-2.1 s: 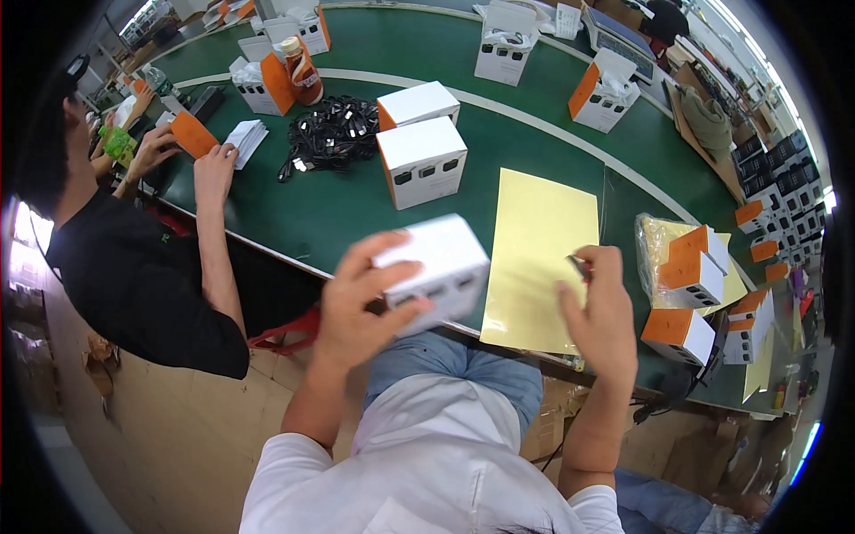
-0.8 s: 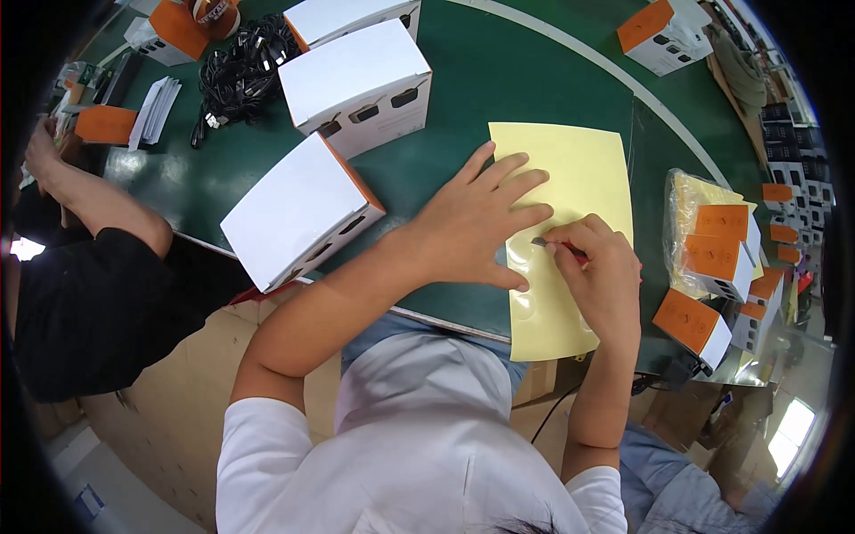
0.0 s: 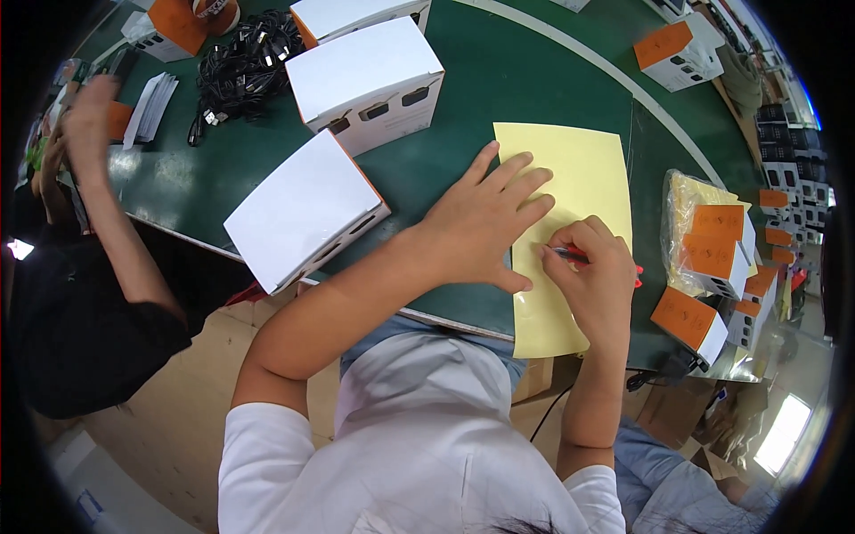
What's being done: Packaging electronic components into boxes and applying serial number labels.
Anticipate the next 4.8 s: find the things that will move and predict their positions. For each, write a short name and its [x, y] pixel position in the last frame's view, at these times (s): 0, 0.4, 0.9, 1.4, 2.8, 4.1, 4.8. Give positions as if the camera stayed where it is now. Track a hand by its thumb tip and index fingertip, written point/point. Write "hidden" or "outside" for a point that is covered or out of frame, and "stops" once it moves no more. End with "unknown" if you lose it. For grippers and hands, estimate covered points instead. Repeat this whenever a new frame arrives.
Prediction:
white and orange product box: [306, 214] [306, 214] [361, 258] [437, 282] [451, 287] [708, 174] [708, 174]
red utility knife: [577, 256] [642, 288] [608, 345] [558, 358] [534, 312] [605, 353] [629, 291]
left hand: [524, 279]/[549, 199] [511, 334]/[534, 284] [311, 263]/[293, 192] [360, 265]/[382, 209] [380, 265]/[402, 220] [462, 122]/[459, 40] [543, 227]/[563, 190]
right hand: [544, 253]/[558, 249] [610, 276]/[627, 279] [562, 338]/[585, 332] [510, 358]/[527, 354] [442, 348]/[526, 282] [606, 337]/[621, 314] [617, 291]/[620, 274]

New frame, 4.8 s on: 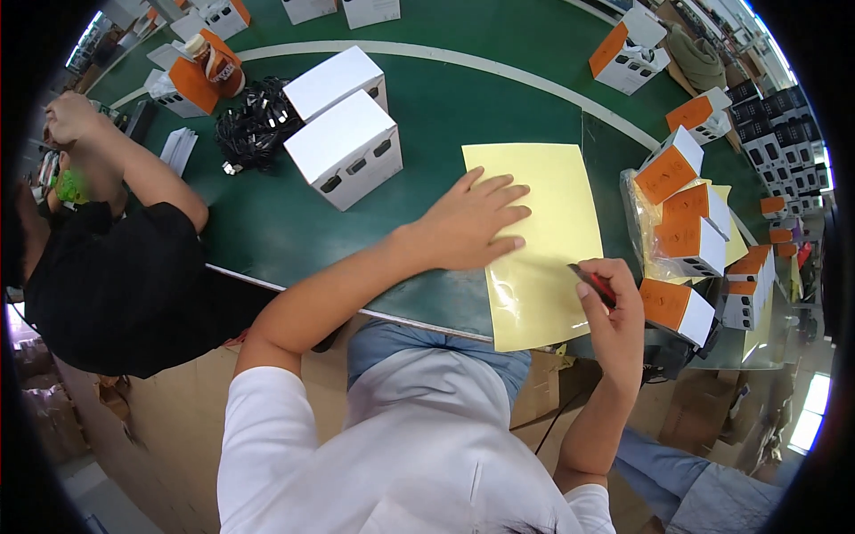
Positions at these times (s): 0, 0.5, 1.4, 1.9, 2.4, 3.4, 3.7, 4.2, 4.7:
white and orange product box: [345, 151] [345, 151] [345, 151] [345, 151] [363, 150] [424, 282] [429, 289] [434, 273] [366, 174]
red utility knife: [596, 284] [556, 267] [558, 269] [607, 278] [576, 276] [559, 264] stops
left hand: [514, 242]/[529, 207] [505, 293]/[538, 224] [506, 294]/[539, 224] [494, 272]/[517, 214] [366, 189]/[356, 161] [422, 295]/[420, 252] [425, 304]/[422, 264] [427, 308]/[428, 271] [497, 302]/[517, 243]
right hand: [585, 287]/[585, 270] [549, 268]/[540, 256] [532, 268]/[541, 263] [579, 273]/[588, 271] [532, 272]/[542, 262] [494, 243]/[489, 222] [455, 297]/[457, 271] [473, 280]/[484, 248] [553, 267]/[542, 248]

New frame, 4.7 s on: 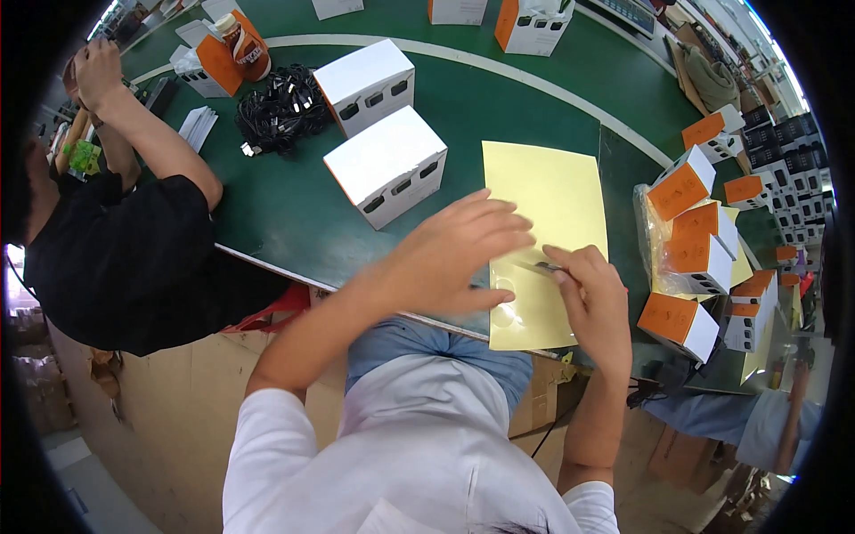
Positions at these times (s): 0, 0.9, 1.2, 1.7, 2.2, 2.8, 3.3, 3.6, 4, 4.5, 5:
white and orange product box: [386, 167] [386, 167] [386, 167] [404, 161] [442, 254] [446, 268] [567, 263] [671, 263] [657, 255] stops
white and orange product box: [365, 85] [365, 85] [365, 85] [365, 85] [365, 85] [365, 85] [365, 85] [365, 85] [373, 92] [438, 112] [438, 112]
red utility knife: [566, 275] [545, 271] [554, 270] [601, 293] [562, 312] [552, 301] [592, 344] [633, 384] [590, 348] [600, 293] [560, 288]
left hand: [505, 305]/[529, 247] [507, 300]/[535, 238] [506, 298]/[533, 225] [413, 193]/[410, 148] [376, 226]/[406, 201] [388, 237]/[413, 210] [550, 281]/[574, 211] [655, 287]/[679, 264] [364, 109]/[355, 44] [524, 263]/[551, 184] [505, 318]/[551, 251]
right hand: [563, 273]/[554, 254] [523, 272]/[529, 264] [527, 270]/[535, 265] [569, 287]/[578, 280] [517, 309]/[527, 301] [476, 299]/[533, 288] [602, 311]/[605, 328] [636, 361]/[634, 375] [586, 338]/[594, 317] [593, 299]/[597, 274] [559, 290]/[552, 278]

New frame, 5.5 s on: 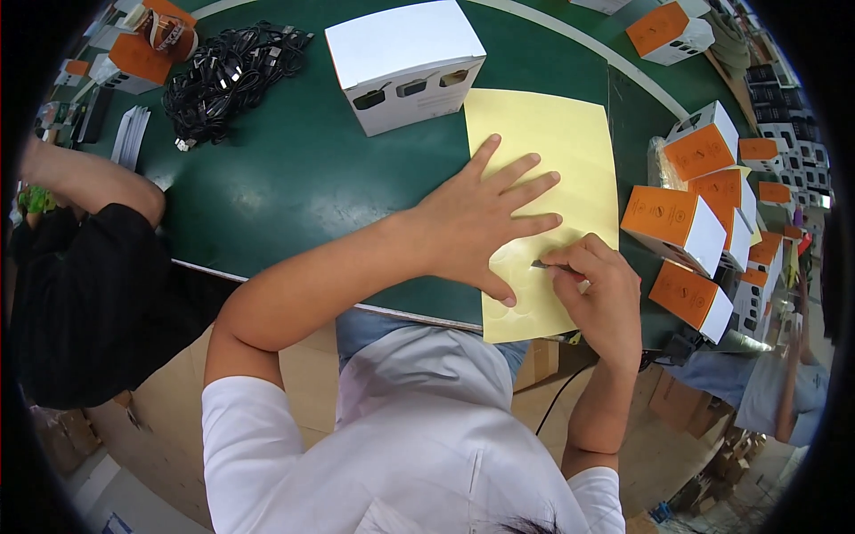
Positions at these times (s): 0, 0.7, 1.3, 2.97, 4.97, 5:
white and orange product box: [405, 64] [405, 64] [435, 189] [395, 215] [330, 106] [330, 106]
red utility knife: [566, 270] [637, 297] [623, 257] [608, 214] [619, 286] [626, 292]
right hand: [554, 272]/[555, 263] [601, 287]/[613, 284] [563, 247]/[583, 239] [574, 234]/[587, 196] [582, 277]/[591, 273] [594, 278]/[604, 276]

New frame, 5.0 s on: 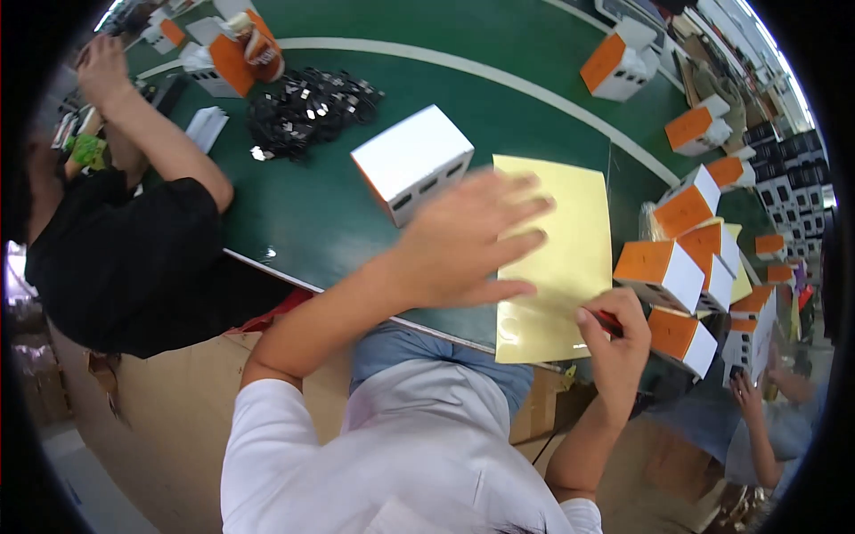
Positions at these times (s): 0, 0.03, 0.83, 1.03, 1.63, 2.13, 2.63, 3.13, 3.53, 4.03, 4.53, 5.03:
white and orange product box: [413, 163] [413, 163] [462, 275] [469, 286] [462, 283] [458, 276] [513, 231] [656, 179] [650, 173] stops
white and orange product box: [619, 65] [619, 65] [619, 65] [619, 65] [619, 65] [619, 65] [619, 65] [619, 65] [674, 109] [505, 106] [448, 236] [434, 241]
red utility knife: [607, 320] [612, 325] [567, 338] [560, 324] [551, 316] [553, 315] [600, 332] [607, 334] [593, 329] [614, 330] stops
left hand: [504, 300]/[530, 230] [503, 284]/[518, 208] [397, 233]/[421, 196] [403, 232]/[425, 198] [412, 246]/[428, 209] [401, 246]/[430, 219] [480, 202]/[480, 142] [669, 161]/[657, 134] [663, 118]/[653, 65] [480, 138]/[476, 43] [430, 282]/[436, 250] [414, 228]/[383, 169]
right hand: [576, 314]/[584, 310] [586, 314]/[594, 312] [524, 328]/[537, 320] [515, 316]/[527, 306] [502, 307]/[551, 300] [502, 303]/[547, 281] [573, 303]/[597, 296] [602, 347]/[604, 328] [585, 344]/[592, 316] [567, 343]/[583, 314] [475, 278]/[484, 241] [486, 266]/[478, 233]

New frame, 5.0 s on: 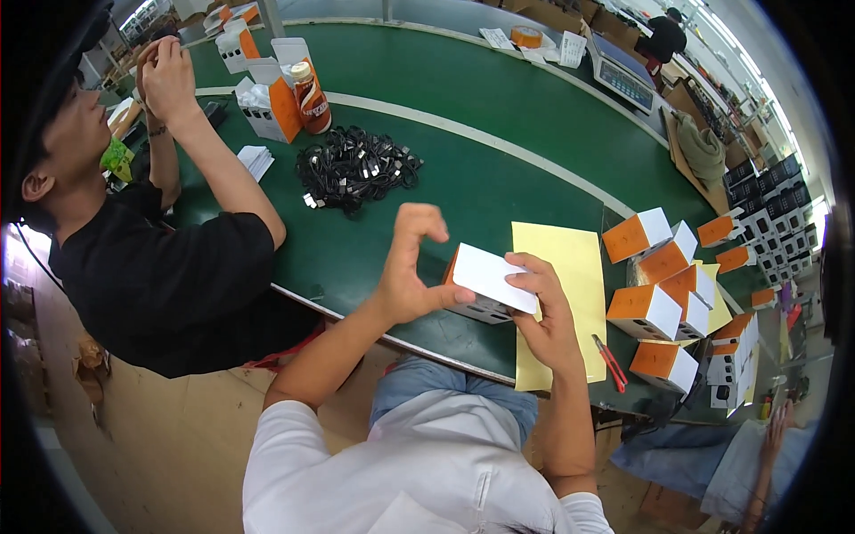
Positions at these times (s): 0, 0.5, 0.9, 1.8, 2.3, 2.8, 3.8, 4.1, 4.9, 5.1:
white and orange product box: [490, 284] [489, 286] [491, 287] [476, 284] [432, 172] [442, 167] stops
white and orange product box: [717, 230] [717, 230] [717, 230] [717, 230] [717, 230] [717, 230] [717, 230] [717, 230] [730, 313] [730, 314]
left hand: [467, 276]/[450, 229] [468, 305]/[487, 278] [472, 305]/[490, 291] [450, 319]/[462, 302] [428, 202]/[412, 168] [509, 282]/[518, 255] [521, 314]/[530, 287] [505, 337]/[523, 305] [455, 295]/[463, 282] [452, 297]/[462, 284]
right hand: [512, 308]/[511, 282] [499, 311]/[501, 278] [506, 310]/[502, 277] [488, 332]/[496, 300] [563, 361]/[579, 336] [679, 418]/[685, 414] [601, 419]/[612, 414] [647, 421]/[649, 419] [740, 319]/[743, 314] [746, 316]/[748, 314]

